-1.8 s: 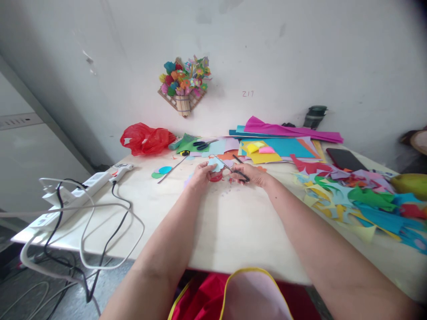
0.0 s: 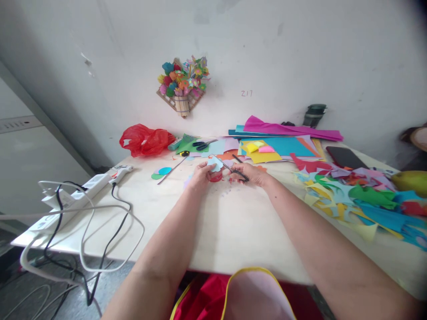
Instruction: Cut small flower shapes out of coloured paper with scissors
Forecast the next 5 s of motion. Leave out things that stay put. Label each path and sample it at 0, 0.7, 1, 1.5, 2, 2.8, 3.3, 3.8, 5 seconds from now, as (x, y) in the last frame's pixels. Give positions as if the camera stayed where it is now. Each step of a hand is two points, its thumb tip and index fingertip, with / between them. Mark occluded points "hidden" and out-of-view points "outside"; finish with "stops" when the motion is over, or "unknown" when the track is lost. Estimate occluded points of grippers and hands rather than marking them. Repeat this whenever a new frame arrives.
black-handled scissors: (235, 172) (235, 172) (235, 172) (235, 174) (236, 174) (237, 173) (237, 171) (234, 160) (236, 170)
light blue paper flower: (216, 164) (217, 165) (215, 162) (217, 168) (220, 170) (221, 168) (221, 169) (222, 171) (217, 166)
left hand: (217, 165)/(215, 162) (219, 167)/(217, 165) (219, 166)/(218, 165) (219, 167)/(213, 168) (221, 167)/(213, 169) (221, 164)/(213, 168) (221, 165)/(214, 169) (224, 168)/(217, 170) (223, 166)/(219, 166)
right hand: (226, 179)/(229, 176) (227, 178)/(230, 175) (227, 180)/(230, 177) (228, 180)/(230, 177) (228, 179)/(230, 176) (227, 176)/(233, 176) (227, 175)/(233, 177) (226, 172)/(230, 165) (226, 174)/(232, 176)

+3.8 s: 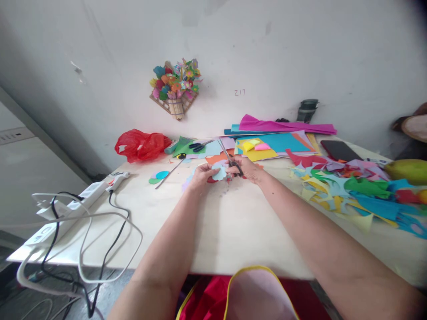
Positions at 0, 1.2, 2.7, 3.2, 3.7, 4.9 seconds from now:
black-handled scissors: (230, 160) (233, 170) stops
light blue paper flower: (220, 172) (213, 167) stops
right hand: (223, 172)/(226, 165) (223, 174)/(229, 175) stops

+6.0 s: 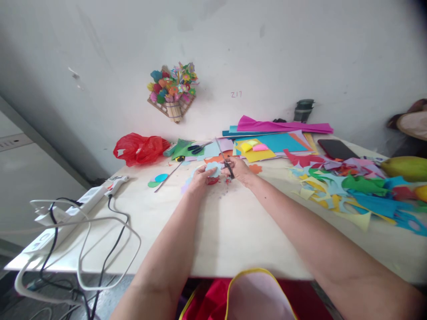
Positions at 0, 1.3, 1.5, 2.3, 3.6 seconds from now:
black-handled scissors: (225, 163) (229, 172) stops
right hand: (218, 172)/(222, 164) (219, 177)/(225, 178) (219, 178)/(224, 178) stops

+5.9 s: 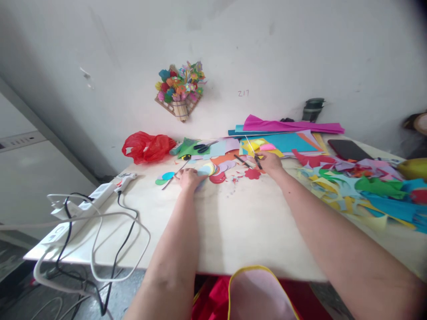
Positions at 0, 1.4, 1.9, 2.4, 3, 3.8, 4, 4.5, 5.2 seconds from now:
black-handled scissors: (256, 157) (259, 163) (259, 165) hidden hidden hidden (267, 167) stops
light blue paper circle: (205, 169) (205, 169) (198, 160) (199, 158) (204, 159) (224, 165) (223, 168) (225, 166) hidden
red paper flower: (252, 174) (252, 174) (252, 174) (251, 170) (252, 167) (236, 167) (232, 168) stops
left hand: (207, 176)/(200, 174) (200, 171)/(200, 172) (197, 166)/(196, 168) (204, 164)/(200, 169) (211, 164)/(204, 170) (229, 175)/(225, 178) (231, 177)/(227, 180) (232, 176)/(232, 176) (232, 174)/(231, 178)
right hand: (250, 158)/(253, 157) (261, 165)/(265, 163) (261, 169)/(263, 166) (249, 177)/(250, 172) (254, 169)/(251, 170) unknown

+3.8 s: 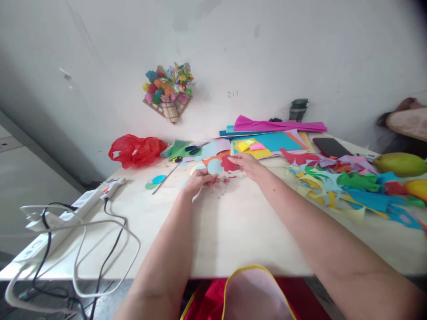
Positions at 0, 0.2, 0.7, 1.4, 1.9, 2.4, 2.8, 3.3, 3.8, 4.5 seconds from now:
red paper flower: (227, 168) (223, 168) (222, 171) stops

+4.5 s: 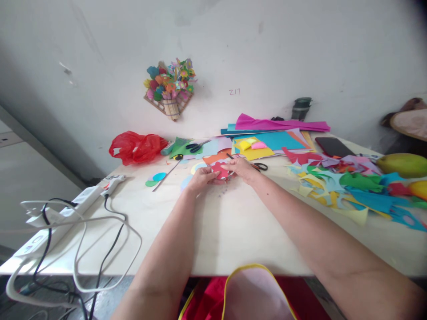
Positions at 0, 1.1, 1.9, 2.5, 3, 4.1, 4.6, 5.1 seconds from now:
red paper flower: (220, 170) (219, 170) (219, 170) (216, 169) (201, 162) (215, 168) (216, 169) hidden
left hand: (223, 173)/(218, 176) (221, 172)/(218, 174) (222, 172)/(215, 174) (219, 170)/(217, 170) (205, 162)/(202, 163) (219, 170)/(214, 171) (221, 169)/(211, 173) (215, 164)/(209, 169)
right hand: (218, 166)/(226, 170) (218, 167)/(224, 169) (219, 169)/(225, 169) (216, 167)/(224, 167) (225, 156)/(230, 160) (212, 165)/(218, 168) (215, 165)/(221, 169) unknown

